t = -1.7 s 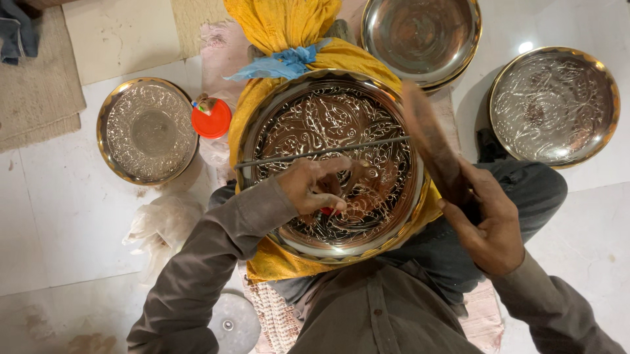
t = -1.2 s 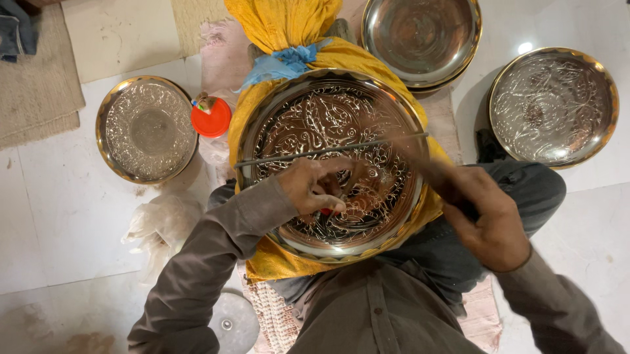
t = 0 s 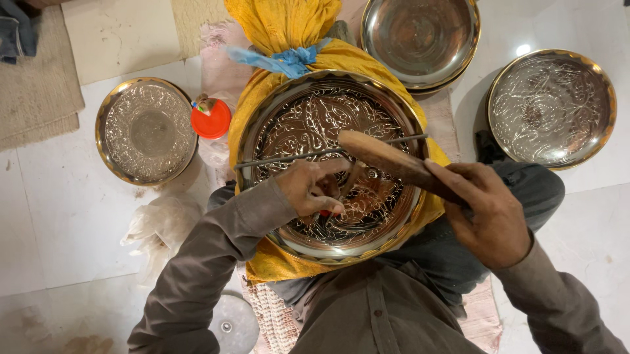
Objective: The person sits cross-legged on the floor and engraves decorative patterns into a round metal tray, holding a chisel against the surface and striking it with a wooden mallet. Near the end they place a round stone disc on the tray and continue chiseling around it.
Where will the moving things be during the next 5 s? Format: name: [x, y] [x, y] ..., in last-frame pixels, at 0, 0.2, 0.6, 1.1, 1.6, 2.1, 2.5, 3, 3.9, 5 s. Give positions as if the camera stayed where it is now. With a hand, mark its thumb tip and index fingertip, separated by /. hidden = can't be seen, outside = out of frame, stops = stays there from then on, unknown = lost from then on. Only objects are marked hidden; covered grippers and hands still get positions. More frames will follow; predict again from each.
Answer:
flat wooden mallet stick: [406, 167] [405, 173] [442, 133] [436, 148] [440, 139] [431, 143] [408, 164] [401, 163] [432, 128] [398, 157]
left hand: [341, 210]/[350, 165] [346, 210]/[355, 162] [344, 207]/[363, 171] [340, 208]/[349, 165] [342, 207]/[359, 168] [342, 207]/[351, 160] [340, 207]/[348, 164] [338, 206]/[345, 164] [339, 206]/[347, 161] [334, 205]/[349, 167]
right hand: [442, 202]/[433, 162] [442, 207]/[426, 167] [442, 197]/[459, 146] [442, 195]/[450, 156] [446, 195]/[459, 147] [438, 194]/[447, 146] [446, 199]/[436, 162] [442, 201]/[425, 163] [442, 192]/[452, 143] [438, 195]/[426, 160]

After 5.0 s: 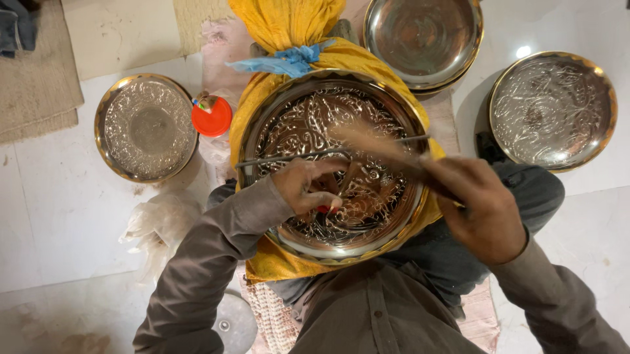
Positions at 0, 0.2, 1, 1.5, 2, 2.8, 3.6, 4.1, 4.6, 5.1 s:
flat wooden mallet stick: [399, 157] [396, 162] [436, 140] [388, 141] [351, 122] [341, 134] [351, 135] [400, 135] [367, 84] [365, 131]
small engraving chisel: [348, 178] [348, 179] [325, 174] [316, 180] [316, 180] [315, 177] [319, 180] [324, 184] [317, 182] [318, 181]
left hand: [334, 205]/[350, 167] [340, 206]/[354, 164] [330, 200]/[332, 164] [326, 197]/[317, 174] [326, 196]/[316, 172] [325, 195]/[314, 171] [328, 199]/[322, 176] [336, 205]/[324, 182] [330, 200]/[320, 179] [333, 201]/[320, 181]
right hand: [438, 196]/[427, 161] [439, 195]/[434, 157] [447, 192]/[457, 147] [425, 180]/[420, 136] [406, 154]/[385, 108] [391, 147]/[357, 115] [404, 155]/[378, 115] [432, 173]/[427, 129] [396, 139]/[383, 94] [411, 132]/[368, 109]

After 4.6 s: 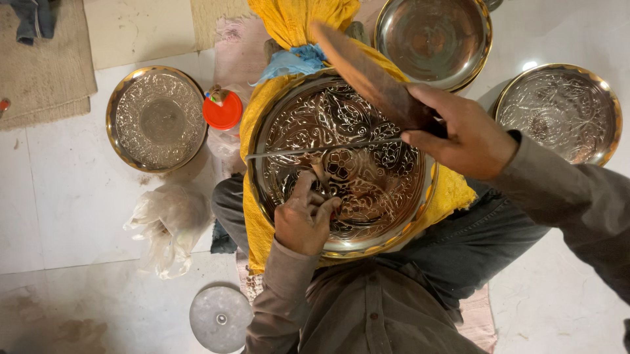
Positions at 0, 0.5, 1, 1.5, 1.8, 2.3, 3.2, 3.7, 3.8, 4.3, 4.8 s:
flat wooden mallet stick: [377, 85] [372, 131] [377, 129] [382, 129] [380, 116] [383, 130] [392, 133] [455, 145] [481, 142] [467, 175] [471, 162]
small engraving chisel: [322, 180] [323, 178] [325, 179] [329, 181] [329, 182] [329, 182] [328, 181] [291, 168] [267, 162] [332, 165] [287, 151]
left hand: [334, 198]/[325, 177] [337, 199]/[325, 179] [338, 200]/[327, 177] [340, 202]/[325, 171] [339, 202]/[327, 175] [340, 200]/[328, 176] [341, 202]/[328, 178] [315, 184]/[295, 158] [293, 178]/[271, 153] [339, 187]/[341, 151] [306, 166]/[286, 135]
right hand: [403, 140]/[392, 95] [418, 135]/[377, 109] [419, 133]/[385, 109] [431, 130]/[392, 108] [422, 136]/[399, 97] [429, 133]/[401, 115] [451, 138]/[405, 112] [465, 191]/[467, 150] [476, 192]/[482, 157] [461, 224]/[472, 187] [455, 202]/[463, 186]

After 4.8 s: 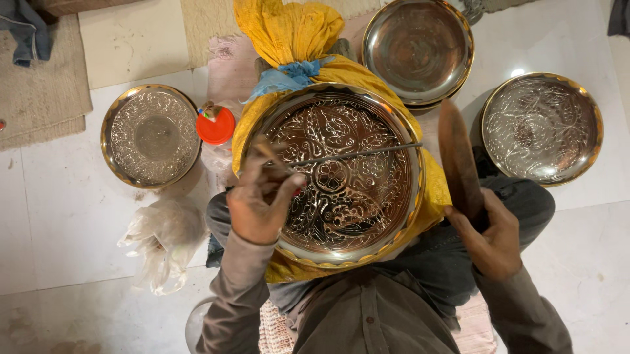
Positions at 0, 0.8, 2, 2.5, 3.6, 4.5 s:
flat wooden mallet stick: [461, 169] [444, 174] [406, 110] [391, 104] [440, 84] [459, 113]
small engraving chisel: [280, 163] [283, 165] [348, 148] [346, 152] [347, 151] [302, 130]
left hand: [298, 178]/[278, 147] [303, 183]/[286, 153] [351, 170]/[347, 140] [345, 168]/[349, 144] [349, 169]/[353, 141] [321, 152]/[306, 125]
right hand: [447, 208]/[454, 193] [414, 211]/[423, 191] [452, 142]/[434, 97] [440, 137]/[422, 91] [454, 125]/[453, 69] [454, 167]/[464, 140]

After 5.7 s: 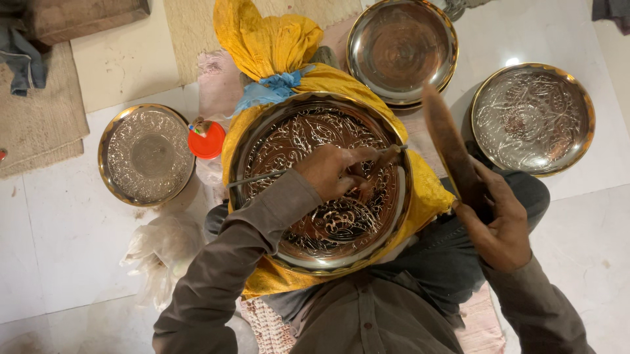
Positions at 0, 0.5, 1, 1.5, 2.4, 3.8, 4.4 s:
flat wooden mallet stick: [456, 155] [456, 151] [454, 154] [445, 166] [462, 158] [439, 128] [438, 174]
small engraving chisel: [379, 165] [379, 166] [379, 165] [379, 166] [268, 133] [261, 173] [256, 170]
left hand: [359, 181]/[382, 154] [363, 186]/[378, 156] [364, 188]/[379, 155] [365, 186]/[380, 157] [293, 150]/[276, 130] [274, 187]/[253, 171] [270, 174]/[251, 171]
right hand: [458, 206]/[471, 159] [464, 206]/[475, 157] [460, 205]/[472, 157] [464, 205]/[465, 163] [453, 206]/[464, 179] [418, 168]/[423, 151] [412, 209]/[420, 186]

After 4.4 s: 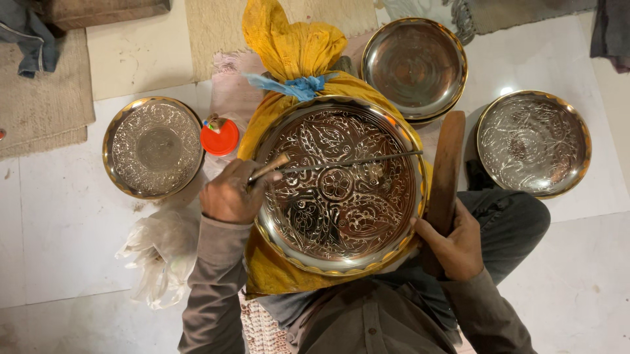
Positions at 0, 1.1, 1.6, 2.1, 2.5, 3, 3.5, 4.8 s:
flat wooden mallet stick: [443, 189] [452, 184] [432, 185] [423, 185] [414, 180] [411, 187] [402, 182] [384, 178]
small engraving chisel: [265, 171] [301, 199] [357, 204] [358, 202] [355, 199] [347, 210] stops
left hand: [279, 176]/[259, 172] [309, 216]/[302, 203] [360, 229]/[363, 201] [361, 228]/[364, 199] [361, 222]/[359, 194] [351, 235]/[353, 207] [346, 235]/[342, 210] [347, 233]/[338, 197]
right hand: [415, 221]/[424, 199] [450, 225]/[463, 186] [447, 230]/[457, 187] [448, 226]/[450, 185] [454, 220]/[443, 179] [448, 227]/[437, 184] [450, 218]/[429, 177] [433, 201]/[404, 162]

